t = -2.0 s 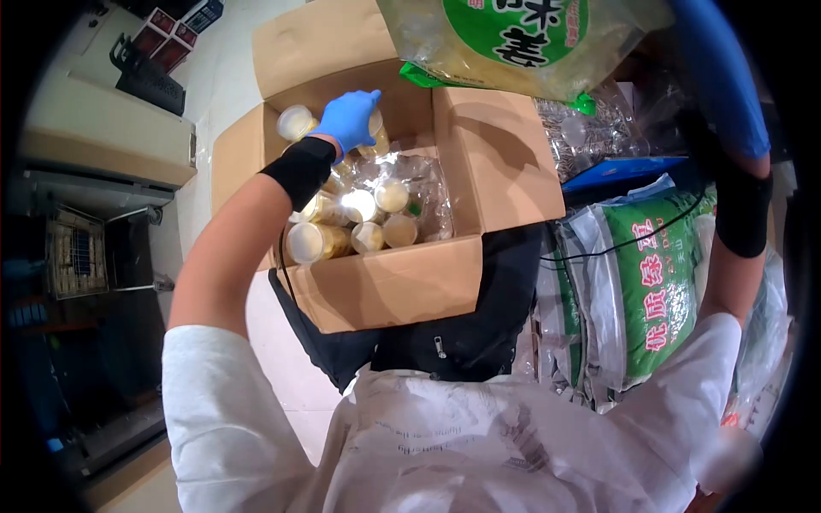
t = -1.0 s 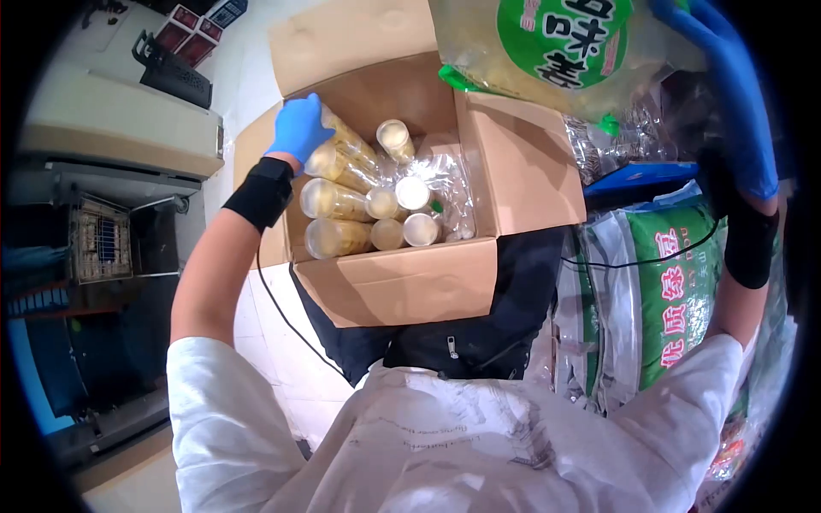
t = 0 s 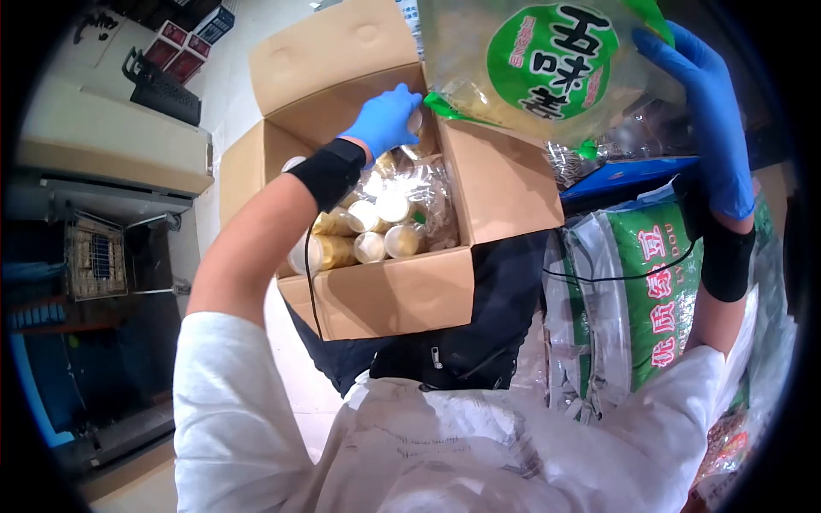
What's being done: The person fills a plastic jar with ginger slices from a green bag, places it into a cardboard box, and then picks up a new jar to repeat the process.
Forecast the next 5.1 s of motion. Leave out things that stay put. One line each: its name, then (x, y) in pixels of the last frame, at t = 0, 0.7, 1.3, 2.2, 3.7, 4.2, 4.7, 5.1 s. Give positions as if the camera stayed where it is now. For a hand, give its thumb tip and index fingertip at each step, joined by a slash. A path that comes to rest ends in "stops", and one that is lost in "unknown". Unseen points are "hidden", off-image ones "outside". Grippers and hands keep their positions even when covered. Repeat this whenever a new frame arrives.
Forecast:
green and clear ginger bag: (545, 64) (528, 79) (542, 77) (558, 67) (546, 72) (531, 67) (530, 73) (529, 75)
lidded jar of ginger: (408, 131) (395, 154) (385, 145) stops
lidded jar of ginger: (298, 171) (298, 171) (298, 171) (410, 137) stops
lidded jar of ginger: (330, 222) (330, 222) (330, 222) (330, 222) (330, 222) (322, 201) (362, 178) (357, 181)
left hand: (414, 135)/(417, 99) (389, 149)/(398, 130) (372, 164)/(370, 149) (407, 140)/(417, 103) (334, 180)/(324, 152) (314, 206)/(314, 169) (360, 182)/(369, 156) (330, 220)/(321, 194)
right hand: (640, 44)/(628, 37) (613, 50)/(607, 41) (633, 48)/(619, 38) (656, 57)/(643, 46) (641, 62)/(626, 50) (634, 59)/(618, 48) (628, 64)/(612, 53) (629, 67)/(613, 55)

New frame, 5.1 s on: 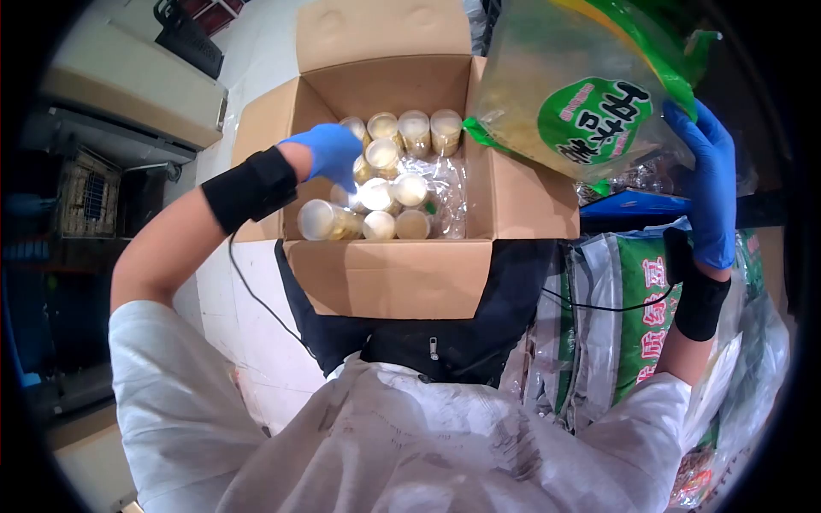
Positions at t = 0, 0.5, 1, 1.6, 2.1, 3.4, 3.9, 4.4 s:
green and clear ginger bag: (584, 92) (581, 86) (574, 85) (582, 87) (579, 91) (574, 89) (582, 83) (598, 85)
lidded jar of ginger: (327, 221) (327, 220) (325, 220) (411, 148) stops
lidded jar of ginger: (412, 226) (412, 226) (412, 226) (412, 226) (412, 226) (410, 229) (415, 222) (446, 158)
left hand: (350, 190)/(345, 163) (316, 230)/(331, 199) (344, 229)/(340, 196) (429, 141)/(430, 110) (414, 157)/(416, 138) (407, 232)/(426, 234) (415, 230)/(430, 220) (437, 175)/(454, 148)
right hand: (673, 109)/(661, 95) (681, 104)/(667, 89) (679, 105)/(664, 93) (686, 109)/(675, 94) (676, 111)/(666, 95) (683, 110)/(669, 94) (675, 113)/(663, 98) (689, 113)/(679, 98)

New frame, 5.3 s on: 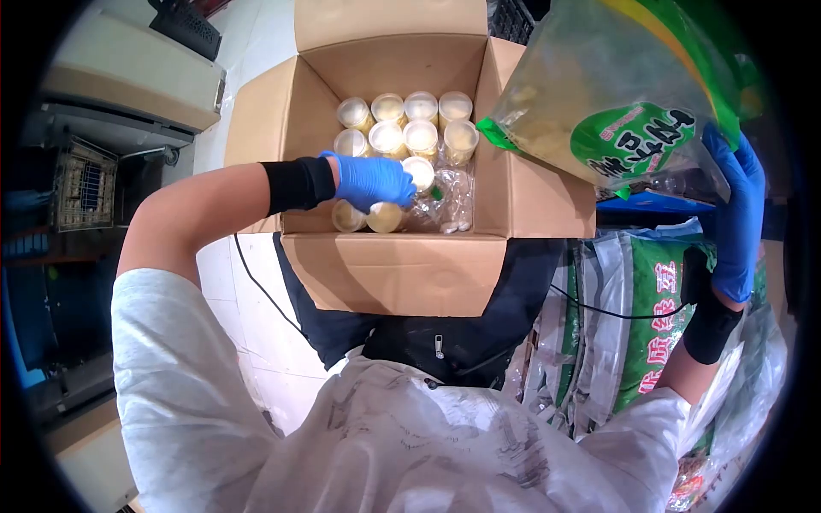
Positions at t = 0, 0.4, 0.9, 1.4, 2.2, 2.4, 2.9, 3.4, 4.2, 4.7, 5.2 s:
green and clear ginger bag: (616, 105) (621, 103) (630, 114) (631, 106) (372, 35) (404, 64) (389, 58) stops
lidded jar of ginger: (384, 217) (383, 219) (420, 211) (457, 173) stops
clear plastic jar: hidden hidden hidden hidden hidden hidden hidden hidden (650, 112) (646, 7) (251, 73)
clear plastic jar lid: hidden hidden hidden hidden hidden hidden hidden hidden hidden outside (223, 51)
left hand: (379, 203)/(406, 201) (375, 217)/(396, 220) (404, 224)/(431, 202) (447, 182)/(460, 160) (309, 196)/(307, 178) (315, 192)/(314, 178) (319, 186)/(317, 173) (373, 193)/(369, 171) (375, 194)/(371, 166) (377, 191)/(349, 151) (327, 182)/(279, 145)
right hand: (719, 137)/(705, 115) (716, 137)/(702, 113) (716, 145)/(704, 122) (714, 131)/(700, 113) outside/(449, 7) (441, 44)/(460, 41) outside/(567, 7) (663, 129)/(668, 116) (648, 126)/(662, 124) (686, 57)/(662, 42) (284, 97)/(272, 77)

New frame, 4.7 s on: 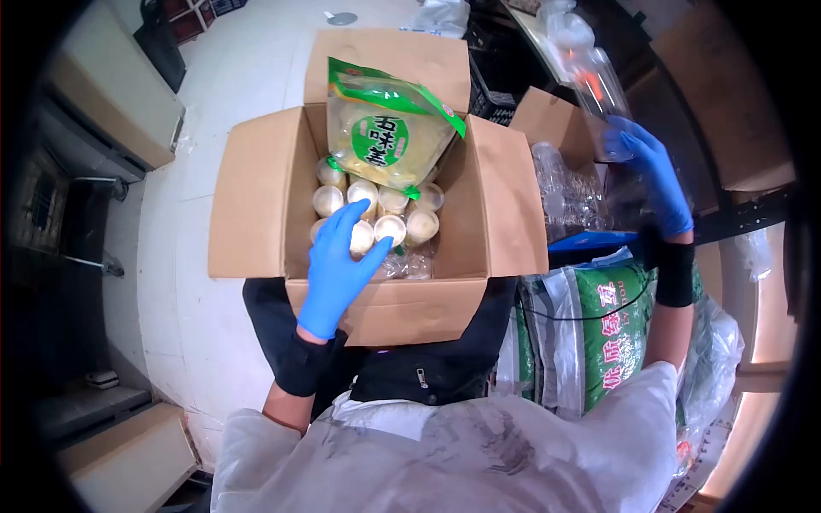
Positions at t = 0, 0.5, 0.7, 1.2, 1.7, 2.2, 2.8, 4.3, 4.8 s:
clear plastic jar: (600, 100) (296, 112) (293, 166) (352, 159) (343, 189) (355, 197) (359, 213) (294, 184) (292, 186)
clear plastic jar lid: (589, 67) (271, 82) (269, 150) (358, 143) (346, 169) (351, 163) (360, 167) (356, 200) (356, 196)
left hand: (388, 239)/(365, 202) (349, 228)/(304, 188) (352, 220)/(292, 186) (358, 201)/(311, 165) (364, 217)/(327, 179) (372, 224)/(359, 205) (362, 223)/(372, 213) (316, 194)/(297, 170) (311, 193)/(290, 169)
right hand: (624, 134)/(606, 123) (332, 144)/(308, 121) (340, 191)/(311, 156) (357, 147)/(350, 121) (349, 157)/(352, 157) (364, 159)/(339, 148) (372, 157)/(346, 148) (354, 197)/(353, 189) (338, 199)/(347, 184)

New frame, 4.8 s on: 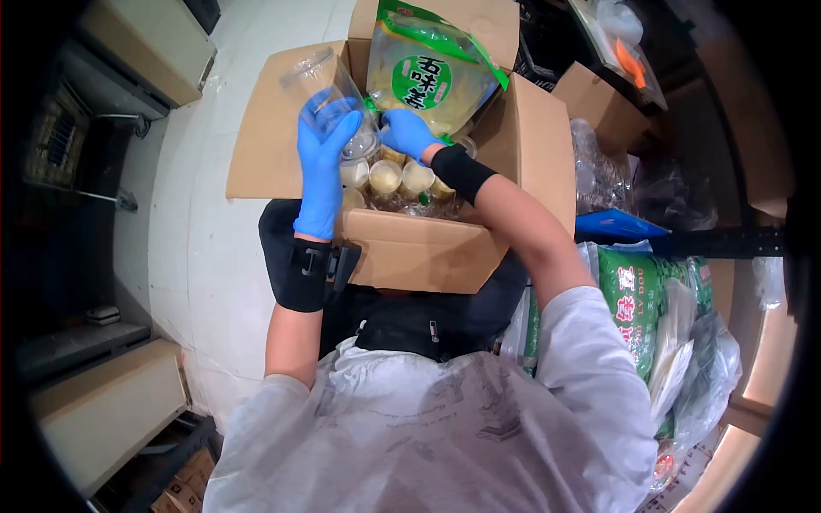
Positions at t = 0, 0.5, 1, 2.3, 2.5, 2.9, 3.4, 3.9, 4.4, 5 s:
green and clear ginger bag: (427, 73) (427, 73) (427, 73) (423, 70) (425, 71) (435, 89) (438, 82) (437, 82) (431, 74) (422, 78)
clear plastic jar: (330, 105) (330, 105) (333, 105) (342, 96) (346, 101) (351, 99) (355, 98) (353, 100) (369, 102) (386, 114)
clear plastic jar lid: (389, 136) (407, 180) (420, 176) stops
left hand: (349, 113)/(329, 91) (350, 111)/(328, 91) (353, 111)/(330, 95) (378, 122)/(339, 91) (383, 127)/(344, 91) (385, 126)/(347, 92) (386, 129)/(348, 93) (385, 129)/(350, 94) (396, 132)/(354, 91) (404, 143)/(364, 96)
right hand: (370, 137)/(381, 124) (383, 186)/(394, 169) (412, 186)/(422, 164) (451, 34)/(447, 29) (444, 31)/(432, 26) (415, 55)/(411, 49) (398, 65)/(396, 52) (404, 55)/(407, 41) (441, 39)/(449, 32) outside

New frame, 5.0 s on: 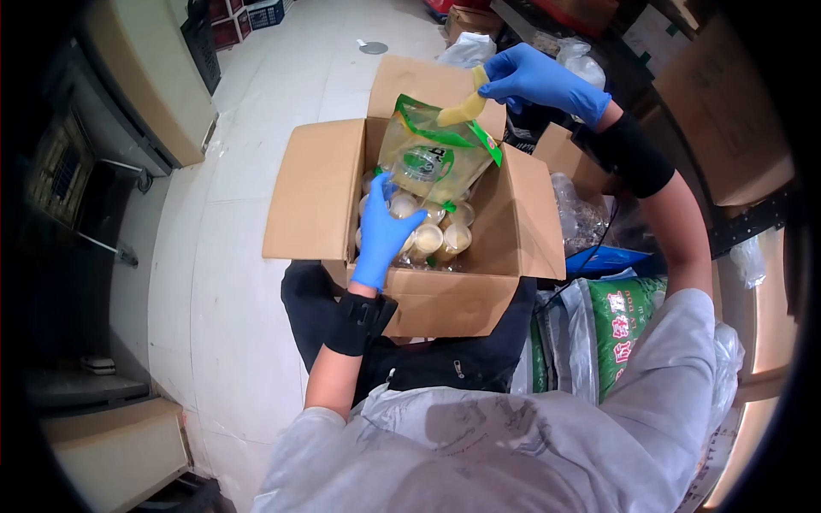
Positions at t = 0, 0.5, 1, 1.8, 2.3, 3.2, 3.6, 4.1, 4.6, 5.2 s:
clear plastic jar: (410, 186) (413, 184) (414, 185) (389, 177) (386, 176) (385, 176) (393, 178) (412, 185) (413, 183) (447, 213)
long yellow ginger slice: (467, 105) (428, 152) (405, 210) (389, 206) (385, 201) (386, 204) (391, 209) (399, 211) (400, 210) (427, 221)
left hand: (427, 210)/(391, 171) (435, 211)/(399, 168) (434, 209)/(398, 167) (416, 199)/(375, 168) (412, 197)/(371, 169) (412, 196)/(372, 169) (418, 200)/(378, 171) (426, 210)/(391, 171) (429, 208)/(393, 169) (442, 233)/(428, 186)
right hand: (481, 87)/(483, 91) (439, 147)/(442, 139) (434, 150)/(433, 143) (426, 134)/(420, 138) (417, 147)/(412, 143) (422, 153)/(422, 151) (433, 128)/(436, 126) (442, 129)/(444, 130) (421, 140)/(420, 141) (426, 139)/(419, 136)

